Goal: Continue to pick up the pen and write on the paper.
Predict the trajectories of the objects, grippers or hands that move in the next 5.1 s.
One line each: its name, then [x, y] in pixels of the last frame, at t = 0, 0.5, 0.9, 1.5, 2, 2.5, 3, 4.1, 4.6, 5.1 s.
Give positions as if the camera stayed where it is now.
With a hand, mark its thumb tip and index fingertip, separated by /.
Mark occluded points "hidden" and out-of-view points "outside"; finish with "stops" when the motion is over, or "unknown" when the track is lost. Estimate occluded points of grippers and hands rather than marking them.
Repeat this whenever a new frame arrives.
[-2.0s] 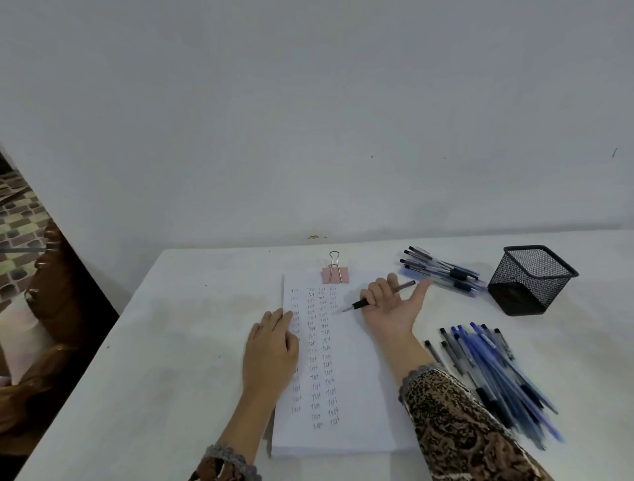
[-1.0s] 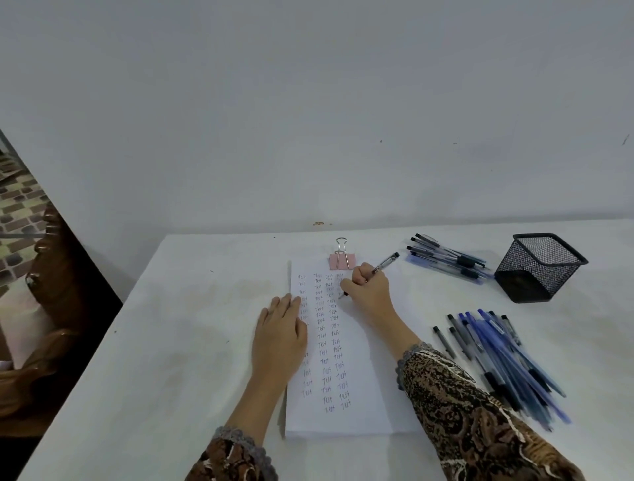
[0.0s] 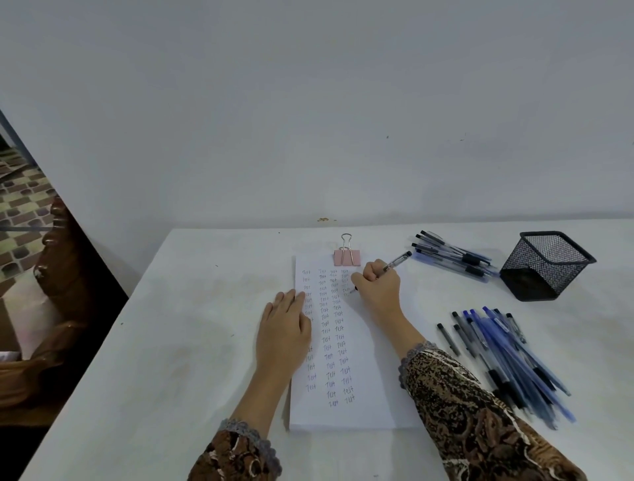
black grip click pen: [380, 272] [390, 270] [383, 286] [446, 316] [472, 352] stops
blue ballpoint pen: [456, 270] [456, 270] [456, 270] [456, 270] [456, 270] [456, 270] [461, 277] [401, 367] [391, 304] [393, 273]
translucent blue pen cap: [424, 259] [424, 259] [424, 259] [424, 259] [424, 259] [424, 259] [426, 267] [333, 358] [328, 352] [328, 352]
right hand: [360, 281]/[378, 280] [369, 263]/[379, 268] [385, 264]/[382, 272] [438, 301]/[444, 307] [462, 265]/[463, 270] [438, 262]/[441, 253] [435, 263]/[442, 264] [337, 363]/[351, 327] [376, 262]/[378, 267] [361, 271]/[372, 268]

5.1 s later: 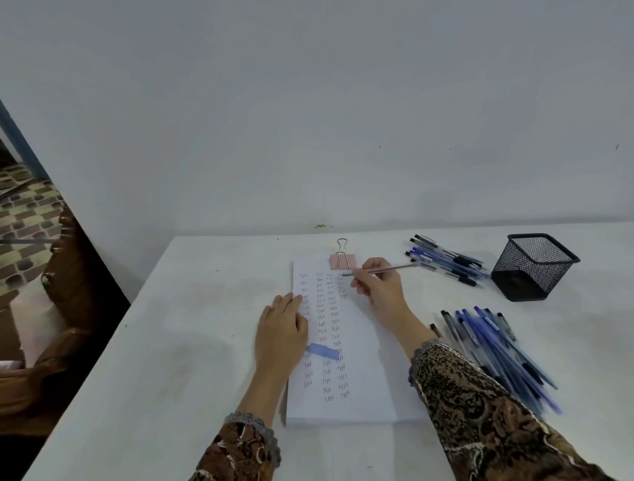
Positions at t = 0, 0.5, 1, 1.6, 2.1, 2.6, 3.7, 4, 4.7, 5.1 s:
blue ballpoint pen: [381, 270] [370, 279] [371, 280] [376, 279] [387, 278] [398, 317] [372, 337] [384, 317] [456, 353] [456, 353]
translucent blue pen cap: [324, 352] [324, 352] [324, 352] [324, 352] [324, 352] [328, 328] [332, 340] [362, 288] [440, 329] [440, 329]
left hand: [295, 310]/[297, 292] [295, 310]/[296, 290] [295, 310]/[296, 289] [295, 310]/[297, 290] [299, 306]/[305, 288] [331, 327]/[339, 325] [327, 333]/[334, 335] [312, 316]/[312, 299] [295, 316]/[288, 295] [293, 313]/[289, 295]
right hand: [356, 273]/[366, 269] [350, 291]/[367, 287] [351, 290]/[367, 287] [354, 287]/[370, 286] [361, 283]/[382, 283] [367, 314]/[398, 321] [341, 334]/[347, 335] [366, 317]/[359, 310] [453, 313]/[432, 316] [439, 272]/[435, 269]

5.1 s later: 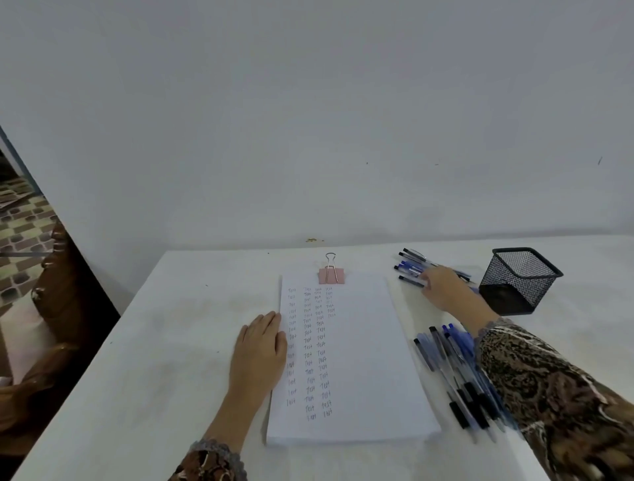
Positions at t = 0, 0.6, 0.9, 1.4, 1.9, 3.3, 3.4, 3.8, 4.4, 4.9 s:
black grip click pen: [428, 288] [371, 293] [371, 306] [364, 286] [360, 297] [363, 298] [363, 296] [367, 296] [370, 309] [393, 311]
right hand: [427, 285]/[424, 283] [407, 259]/[384, 289] [404, 288]/[389, 306] [384, 270]/[347, 269] [339, 309]/[357, 304] [343, 307]/[360, 307] [344, 306]/[360, 306] [344, 301]/[363, 304] [383, 290]/[367, 283] [386, 288]/[384, 288]

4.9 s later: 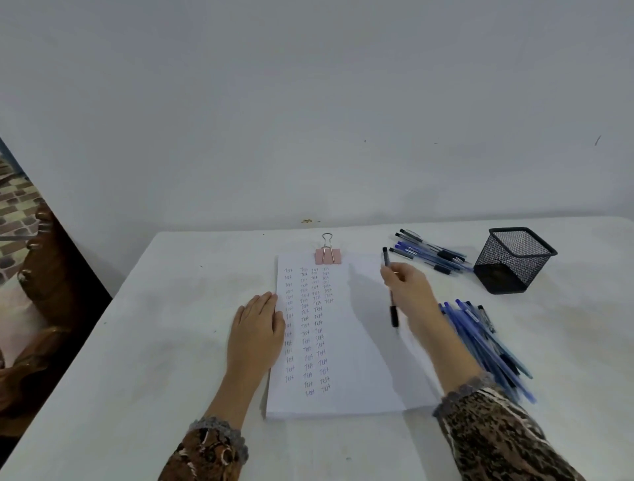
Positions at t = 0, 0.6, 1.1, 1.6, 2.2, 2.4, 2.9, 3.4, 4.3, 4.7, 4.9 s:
black grip click pen: [390, 290] [447, 346] stops
black grip click pen: [422, 262] [422, 262] [418, 263] [390, 245] [370, 285] [367, 277] [365, 282] [359, 284] [362, 283] stops
right hand: [383, 267]/[381, 267] [431, 320]/[434, 307] [414, 267]/[413, 255] [409, 215]/[389, 233] [391, 253]/[377, 262] [382, 254]/[356, 252] [340, 291]/[360, 284] [338, 294]/[360, 284] [342, 292]/[362, 285] stops

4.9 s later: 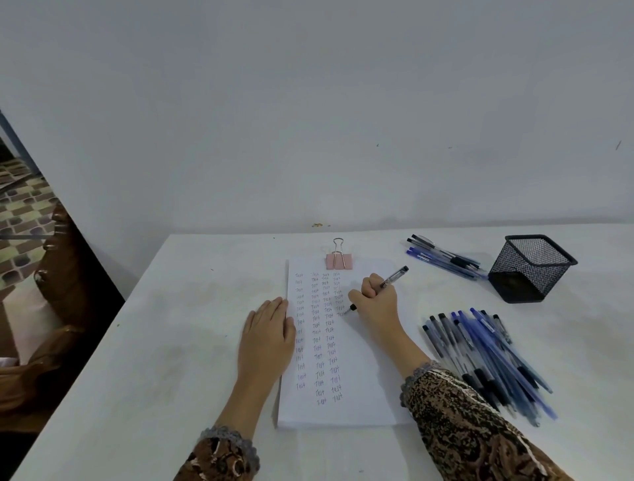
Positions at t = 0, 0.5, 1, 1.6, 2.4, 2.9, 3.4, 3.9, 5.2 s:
black grip click pen: [376, 290] [398, 287] [398, 285] [468, 365] hidden hidden hidden hidden hidden
blue click pen: hidden hidden [449, 264] [449, 264] [441, 267] [419, 251] [384, 303] [371, 288] [373, 299]
right hand: [357, 299]/[378, 294] [406, 265]/[390, 280] [400, 266]/[387, 277] [450, 345]/[473, 339] [445, 266]/[442, 262] [439, 224]/[420, 245] [423, 285]/[402, 308] [353, 280]/[352, 287] [352, 306]/[373, 305]

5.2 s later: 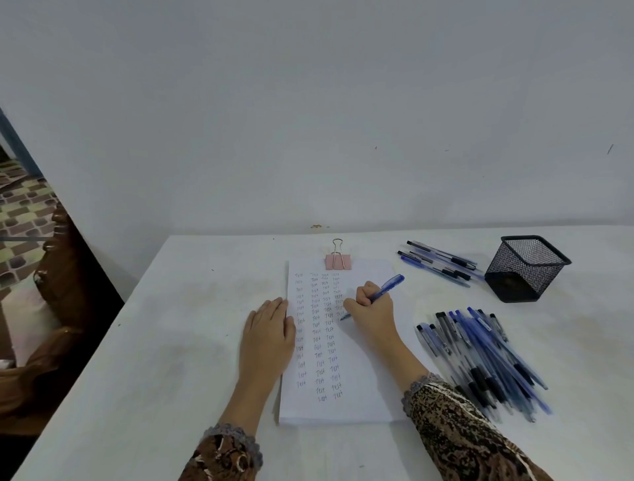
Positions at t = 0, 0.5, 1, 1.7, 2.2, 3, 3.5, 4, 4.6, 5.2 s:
blue click pen: [372, 298] [375, 297] [388, 295] [387, 299] [477, 337] hidden hidden hidden hidden hidden
blue click pen: [435, 272] [435, 272] [435, 272] [435, 272] [435, 272] [431, 270] [415, 240] [379, 311] [374, 293] [373, 304]
right hand: [351, 306]/[372, 304] [354, 304]/[374, 304] [366, 282]/[379, 291] [400, 279]/[382, 284] [467, 322]/[474, 323] [434, 271]/[431, 265] [415, 234]/[403, 231] [416, 291]/[397, 317] [374, 276]/[355, 285] [349, 315]/[371, 312]

